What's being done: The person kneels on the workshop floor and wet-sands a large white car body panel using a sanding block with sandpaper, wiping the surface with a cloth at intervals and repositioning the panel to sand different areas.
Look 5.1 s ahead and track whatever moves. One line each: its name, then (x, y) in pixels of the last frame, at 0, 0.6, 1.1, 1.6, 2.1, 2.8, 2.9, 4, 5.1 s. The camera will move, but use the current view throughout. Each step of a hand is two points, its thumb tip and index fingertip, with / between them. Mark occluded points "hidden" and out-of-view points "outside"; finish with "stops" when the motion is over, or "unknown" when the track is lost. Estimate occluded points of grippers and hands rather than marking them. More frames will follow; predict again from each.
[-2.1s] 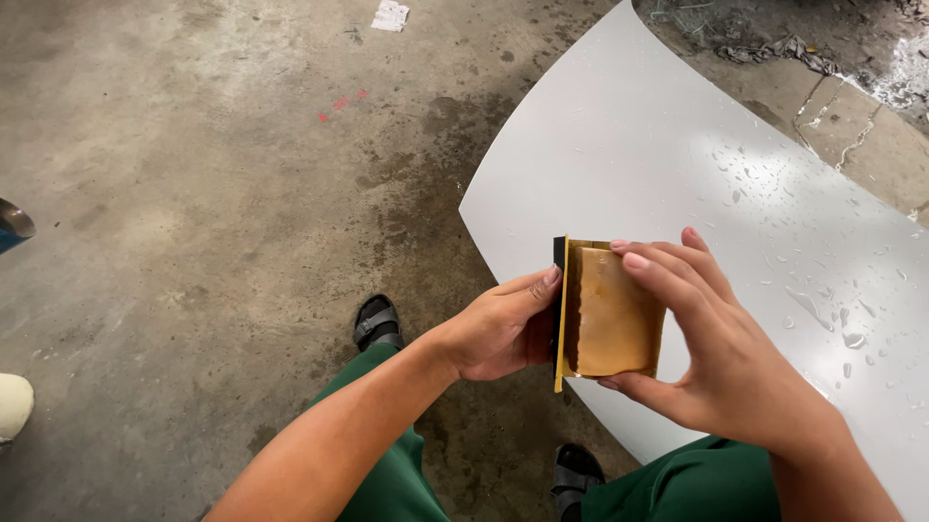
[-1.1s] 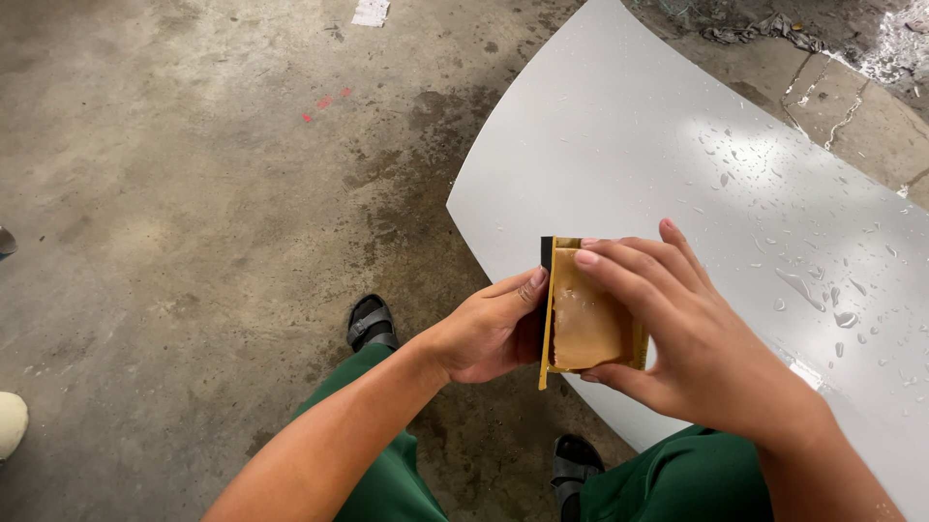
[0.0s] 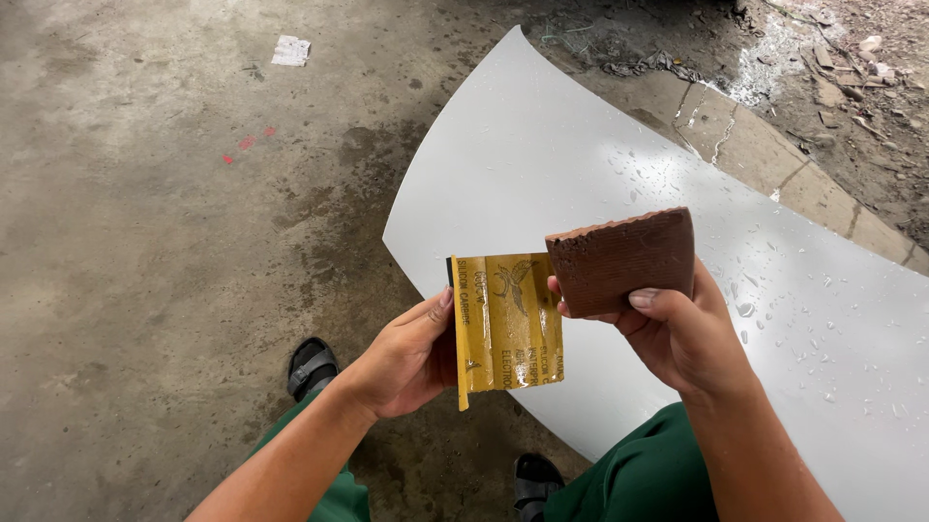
black sandpaper sheet with yellow backing: (507, 322) (507, 321) (510, 320) (489, 324) (500, 329) (502, 296) (501, 293) (534, 267) (492, 321)
brown and tan sanding block: (621, 262) (623, 286) (613, 304) (535, 330) (541, 327) (527, 292) (526, 288) (527, 247) (539, 321)
left hand: (446, 294)/(494, 296) (446, 291)/(493, 295) (450, 290)/(498, 291) (463, 297)/(512, 299) (487, 313)/(520, 291) (500, 283)/(513, 269) (499, 280)/(513, 266) (519, 274)/(513, 214) (476, 278)/(546, 257)
right hand: (638, 292)/(604, 237) (630, 303)/(652, 300) (625, 319)/(644, 320) (545, 329)/(548, 274) (532, 330)/(541, 264) (561, 277)/(550, 273) (560, 273)/(549, 268) (519, 314)/(555, 233) (533, 392)/(553, 323)

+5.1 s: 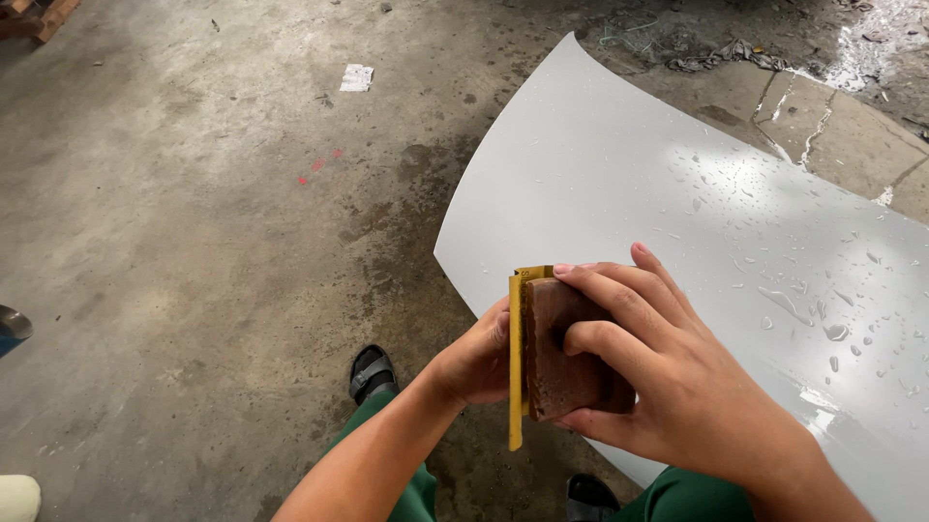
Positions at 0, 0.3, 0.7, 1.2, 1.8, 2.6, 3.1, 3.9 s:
black sandpaper sheet with yellow backing: (520, 348) (519, 352) (529, 339) (528, 306) (530, 283) (524, 293) (544, 289) (549, 274)
brown and tan sanding block: (569, 349) (566, 348) (566, 340) (559, 310) (551, 280) (554, 288) (548, 266) (553, 248)
left hand: (503, 304)/(583, 280) (530, 308)/(601, 284) (521, 308)/(585, 275) (502, 280)/(558, 279) (506, 257)/(540, 273) (522, 262)/(546, 274) (539, 266)/(544, 265) (508, 273)/(543, 268)
right hand: (561, 424)/(578, 355) (559, 421)/(567, 351) (558, 407)/(566, 341) (592, 370)/(588, 299) (608, 280)/(563, 286) (589, 291)/(560, 278) (572, 270)/(577, 260) (542, 307)/(568, 246)

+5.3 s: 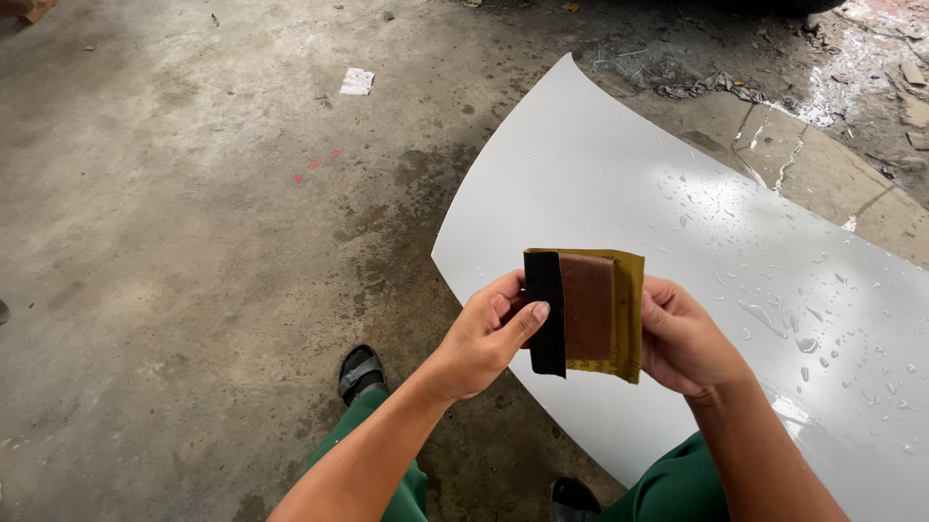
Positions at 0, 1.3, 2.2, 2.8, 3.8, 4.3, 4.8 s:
black sandpaper sheet with yellow backing: (555, 313) (540, 267) (591, 302) (589, 305) (569, 336) (477, 234) (516, 364)
brown and tan sanding block: (584, 307) (547, 253) (600, 296) (600, 296) (577, 328) (484, 225) (519, 358)
left hand: (544, 304)/(559, 290) (545, 270)/(546, 269) (492, 327)/(473, 263) (504, 333)/(492, 273) (484, 281)/(479, 252) (451, 257)/(475, 265) (432, 273)/(453, 278)
right hand: (637, 287)/(600, 283) (544, 303)/(558, 250) (597, 329)/(587, 302) (591, 326)/(590, 308) (580, 357)/(569, 344) (489, 254)/(482, 243) (535, 380)/(509, 367)

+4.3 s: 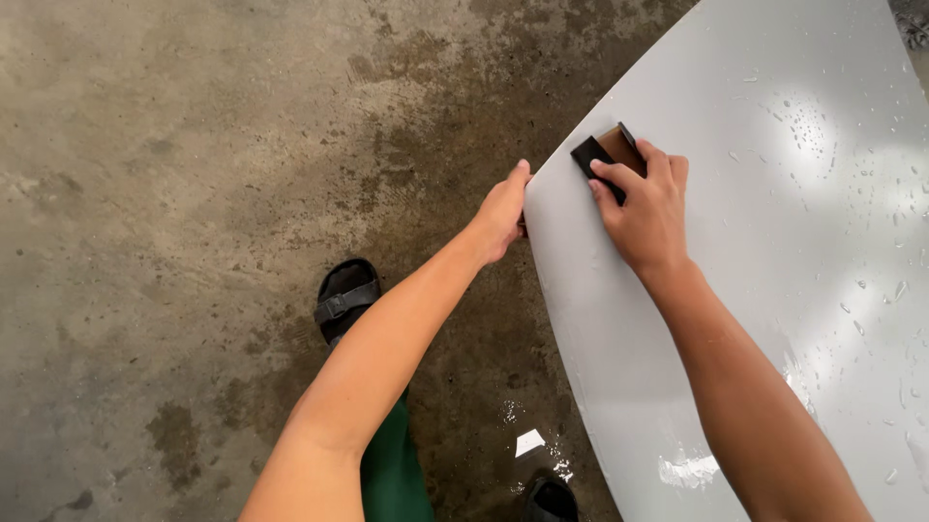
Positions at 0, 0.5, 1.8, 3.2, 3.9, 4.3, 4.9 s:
black sandpaper sheet with yellow backing: (598, 161) (574, 372) (618, 221) (620, 53) (637, 177) (634, 159) (726, 304)
brown and tan sanding block: (617, 152) (582, 366) (636, 216) (638, 50) (655, 169) (653, 149) (745, 296)
left hand: (525, 166)/(549, 186) (490, 179)/(510, 193) (569, 228)/(561, 173) (569, 234)/(517, 171) (536, 189)/(530, 178) (525, 183)/(525, 179) (536, 200)/(522, 175)
right hand: (600, 200)/(598, 180) (589, 400)/(568, 378) (614, 255)/(620, 231) (611, 71)/(620, 47) (626, 197)/(635, 176) (626, 186)/(635, 161) (715, 326)/(723, 307)

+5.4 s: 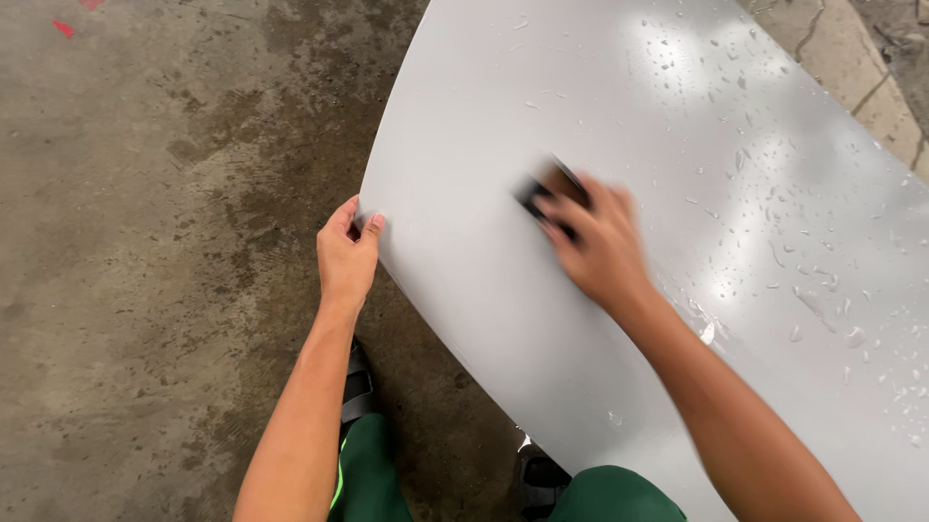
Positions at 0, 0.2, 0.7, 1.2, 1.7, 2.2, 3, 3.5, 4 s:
black sandpaper sheet with yellow backing: (543, 200) (750, 401) (412, 130) (578, 277) (470, 201) (512, 242) (352, 131) (472, 327) (437, 298)
brown and tan sanding block: (559, 187) (762, 387) (423, 117) (592, 263) (485, 188) (527, 226) (364, 115) (483, 311) (450, 287)
left hand: (380, 215)/(365, 196) (383, 216)/(366, 196) (383, 208)/(367, 191) (385, 216)/(370, 202) (362, 207)/(381, 214) (359, 214)/(353, 204) (342, 215)/(365, 211) (347, 221)/(371, 213) (354, 224)/(350, 210)
right hand: (558, 236)/(553, 214) (735, 411)/(740, 392) (428, 159)/(417, 140) (574, 283)/(572, 258) (489, 235)/(485, 215) (529, 273)/(522, 250) (364, 156)/(353, 135) (476, 343)/(460, 322) (453, 328)/(436, 307)

